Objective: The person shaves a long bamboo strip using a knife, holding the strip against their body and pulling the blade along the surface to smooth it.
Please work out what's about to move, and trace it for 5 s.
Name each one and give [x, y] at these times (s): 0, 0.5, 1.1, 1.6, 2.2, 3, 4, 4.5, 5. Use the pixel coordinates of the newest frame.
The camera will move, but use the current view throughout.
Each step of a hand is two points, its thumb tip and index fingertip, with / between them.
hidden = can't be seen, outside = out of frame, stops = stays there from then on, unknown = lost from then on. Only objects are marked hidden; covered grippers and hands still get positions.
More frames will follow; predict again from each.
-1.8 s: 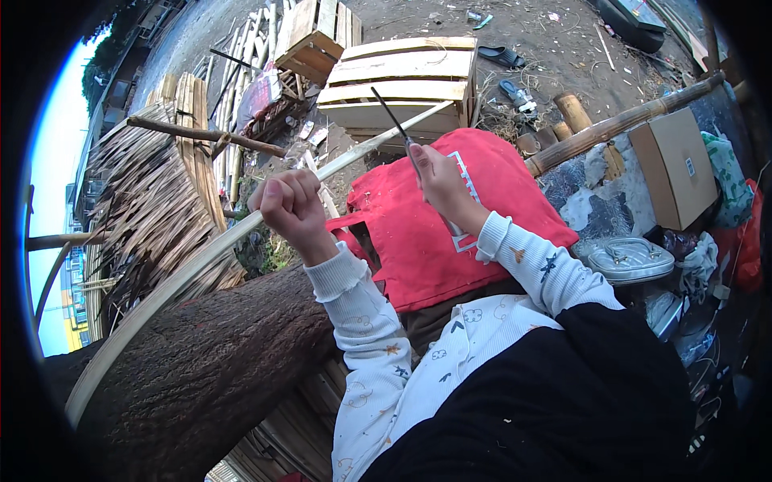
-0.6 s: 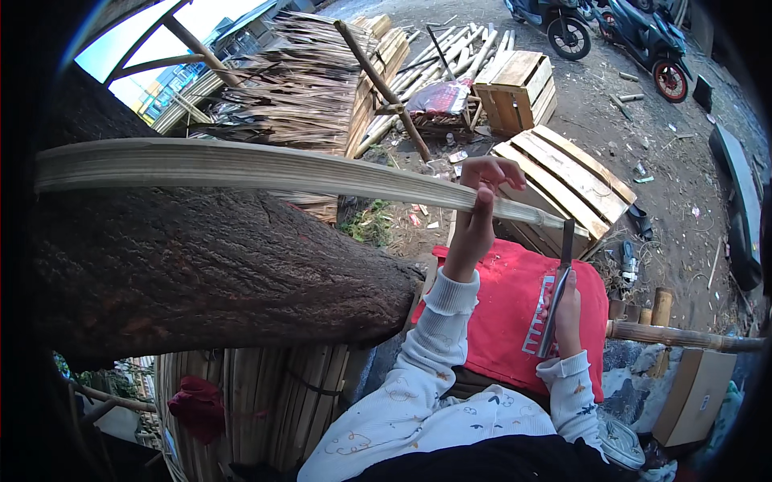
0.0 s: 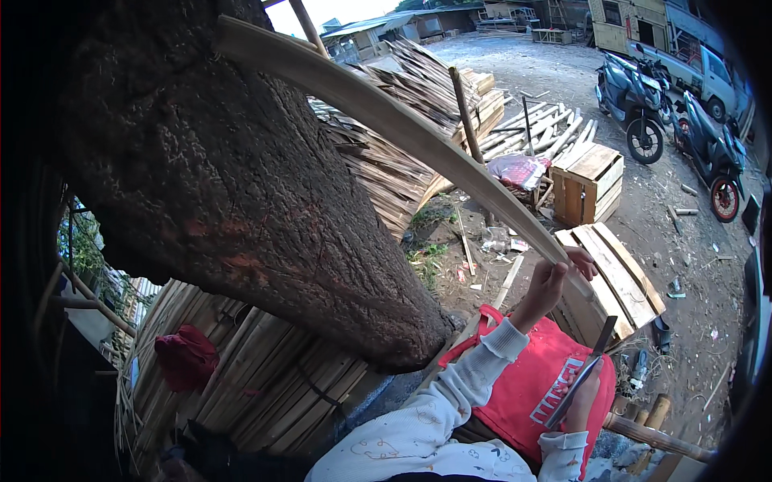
long bamboo strip: [410, 133] [447, 152] [483, 213] [498, 217] [514, 231] [523, 246] [537, 256] [544, 272] [496, 217]
metal knife: [584, 371] [585, 351] [572, 356] [586, 354] [612, 335] [601, 339] [603, 387] [590, 396] [588, 395]
left hand: [561, 261]/[585, 261] [569, 264]/[575, 240] [479, 223]/[521, 236] [447, 207]/[509, 228] [448, 211]/[508, 236] [446, 228]/[510, 245] [488, 238]/[534, 254] [438, 240]/[509, 256] [448, 205]/[513, 227]
right hand: [605, 359]/[579, 369] [599, 343]/[578, 352] [583, 351]/[563, 361] [599, 351]/[577, 361] [617, 341]/[596, 347] [602, 338]/[584, 354] [614, 379]/[592, 393] [598, 393]/[577, 407] [599, 390]/[579, 404]

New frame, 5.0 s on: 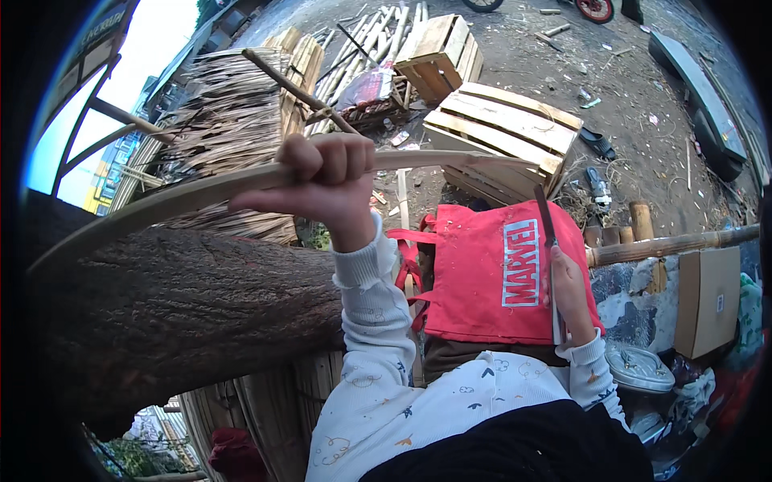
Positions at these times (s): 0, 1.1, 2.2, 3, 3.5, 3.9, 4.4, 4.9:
long bamboo strip: [280, 174] [336, 154] [330, 153] [320, 154] [318, 161] [315, 156] [320, 160] [319, 162]
metal knife: [552, 255] [533, 210] [535, 178] [538, 166] [520, 185] [531, 174] [528, 196] [537, 200]
left hand: [230, 202]/[305, 168] [228, 194]/[295, 167] [237, 199]/[305, 163] [235, 205]/[307, 163] [242, 210]/[314, 167] stops
right hand: [562, 245]/[550, 269] [532, 201]/[535, 224] [534, 172]/[534, 195] [529, 164]/[524, 186] [517, 181]/[522, 202] [521, 179]/[529, 195] [518, 195]/[523, 213] [529, 189]/[537, 212]

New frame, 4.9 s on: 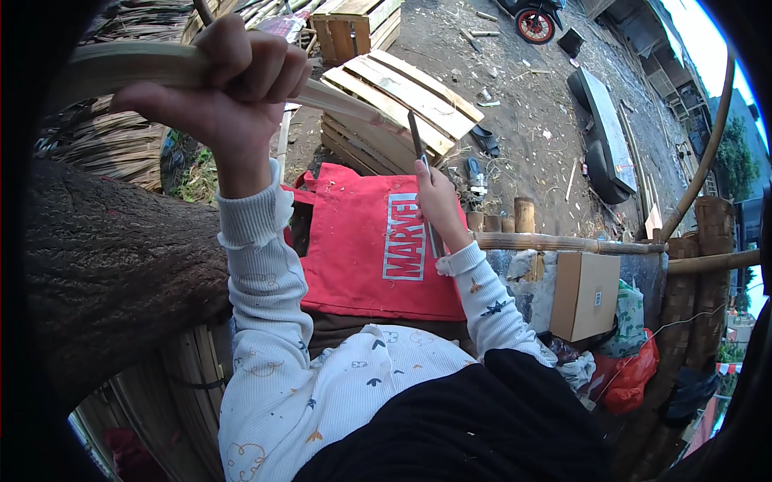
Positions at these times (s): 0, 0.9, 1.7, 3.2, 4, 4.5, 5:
long bamboo strip: [217, 70] [220, 72] [221, 80] [177, 29] [239, 41] [235, 54] [228, 54]
metal knife: [425, 171] [417, 173] [422, 151] [417, 159] [420, 159] [426, 141] [423, 146]
left hand: [103, 129]/[204, 74] [105, 134]/[210, 73] [107, 146]/[214, 84] [145, 43]/[214, 47] [137, 35]/[191, 49] [145, 20]/[191, 49] [151, 23]/[197, 48]
right hand: [419, 159]/[421, 182] [416, 158]/[416, 180] [425, 134]/[422, 165] [419, 141]/[419, 169] [410, 141]/[412, 163] [425, 123]/[426, 152] [423, 140]/[423, 167]

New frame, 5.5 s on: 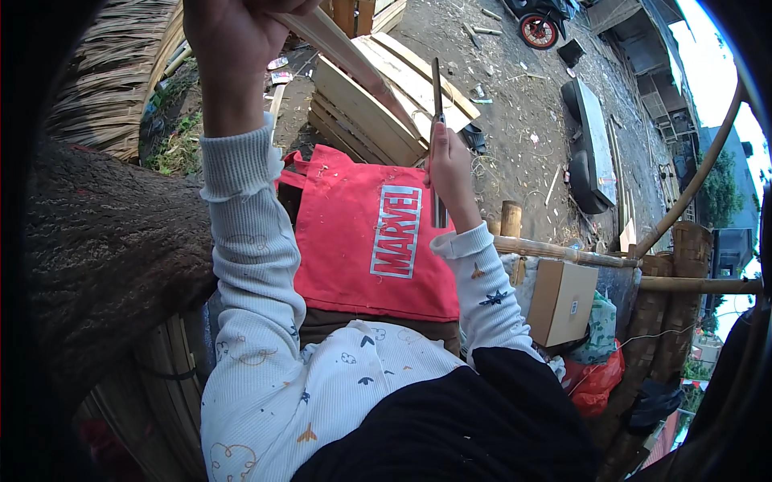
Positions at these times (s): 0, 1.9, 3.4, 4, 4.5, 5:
long bamboo strip: [277, 10] hidden outside stops
metal knife: [438, 133] [446, 170] [411, 143] [413, 160] [486, 114] [468, 115]
right hand: [433, 129]/[429, 153] [443, 160]/[450, 179] [412, 134]/[402, 156] [411, 153]/[416, 164] [476, 125]/[454, 126] [467, 121]/[449, 136]

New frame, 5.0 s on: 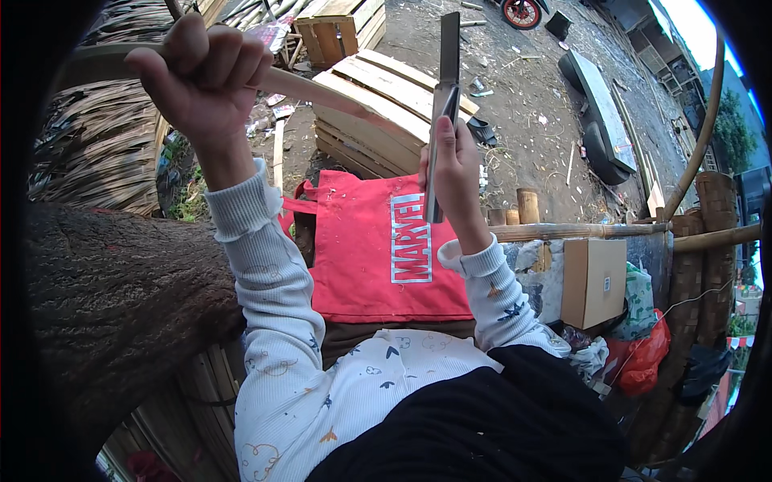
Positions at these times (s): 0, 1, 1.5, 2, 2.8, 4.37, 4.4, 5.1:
long bamboo strip: [217, 67] [208, 77] [229, 63] [156, 64] [203, 67] [219, 81] [223, 80] [228, 72]
metal knife: [444, 113] [410, 141] [426, 153] [415, 125] [428, 101] [404, 140] [407, 129] [388, 143]
left hand: [119, 68]/[185, 72] [118, 71]/[180, 77] [123, 63]/[184, 68] [140, 65]/[208, 74] [126, 63]/[181, 78] [148, 47]/[171, 90] [150, 44]/[173, 87] [147, 39]/[172, 79]
right hand: [443, 120]/[432, 139] [407, 143]/[412, 164] [423, 153]/[422, 172] [412, 138]/[408, 145] [417, 107]/[417, 132] [402, 132]/[402, 157] [404, 126]/[404, 151] [384, 132]/[384, 159]

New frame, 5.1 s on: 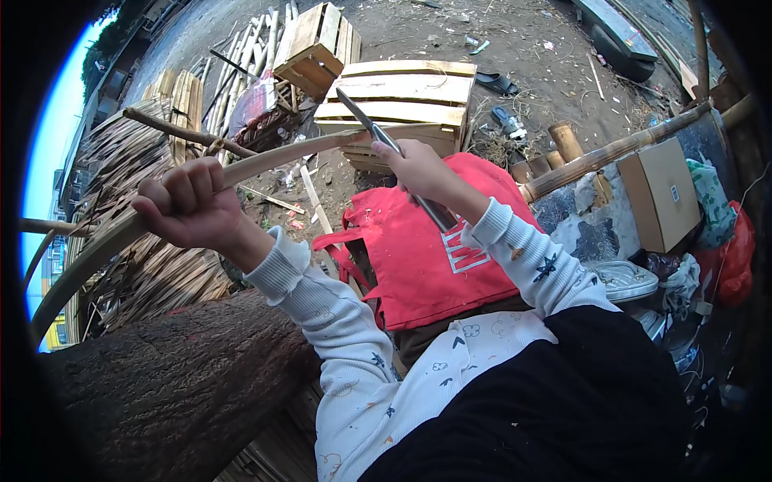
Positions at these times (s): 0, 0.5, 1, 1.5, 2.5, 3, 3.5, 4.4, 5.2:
long bamboo strip: [205, 186] [212, 181] [208, 185] [194, 188] [172, 200] [192, 186] [192, 192] [192, 190] [186, 196]
metal knife: [391, 149] [442, 153] [444, 157] [446, 155] [448, 157] [429, 145] [405, 141] [412, 148] [408, 130]
left hand: [132, 205]/[169, 214] [133, 201]/[171, 215] [131, 203]/[170, 212] [134, 202]/[171, 213] [131, 230]/[196, 209] [133, 231]/[192, 208] [135, 225]/[198, 205] [138, 225]/[201, 203] [139, 220]/[202, 201]
right hand: [381, 142]/[396, 165] [430, 142]/[442, 164] [435, 143]/[441, 165] [434, 145]/[444, 163] [438, 144]/[445, 161] [425, 135]/[436, 156] [397, 127]/[413, 154] [402, 146]/[421, 166] [407, 130]/[419, 144]

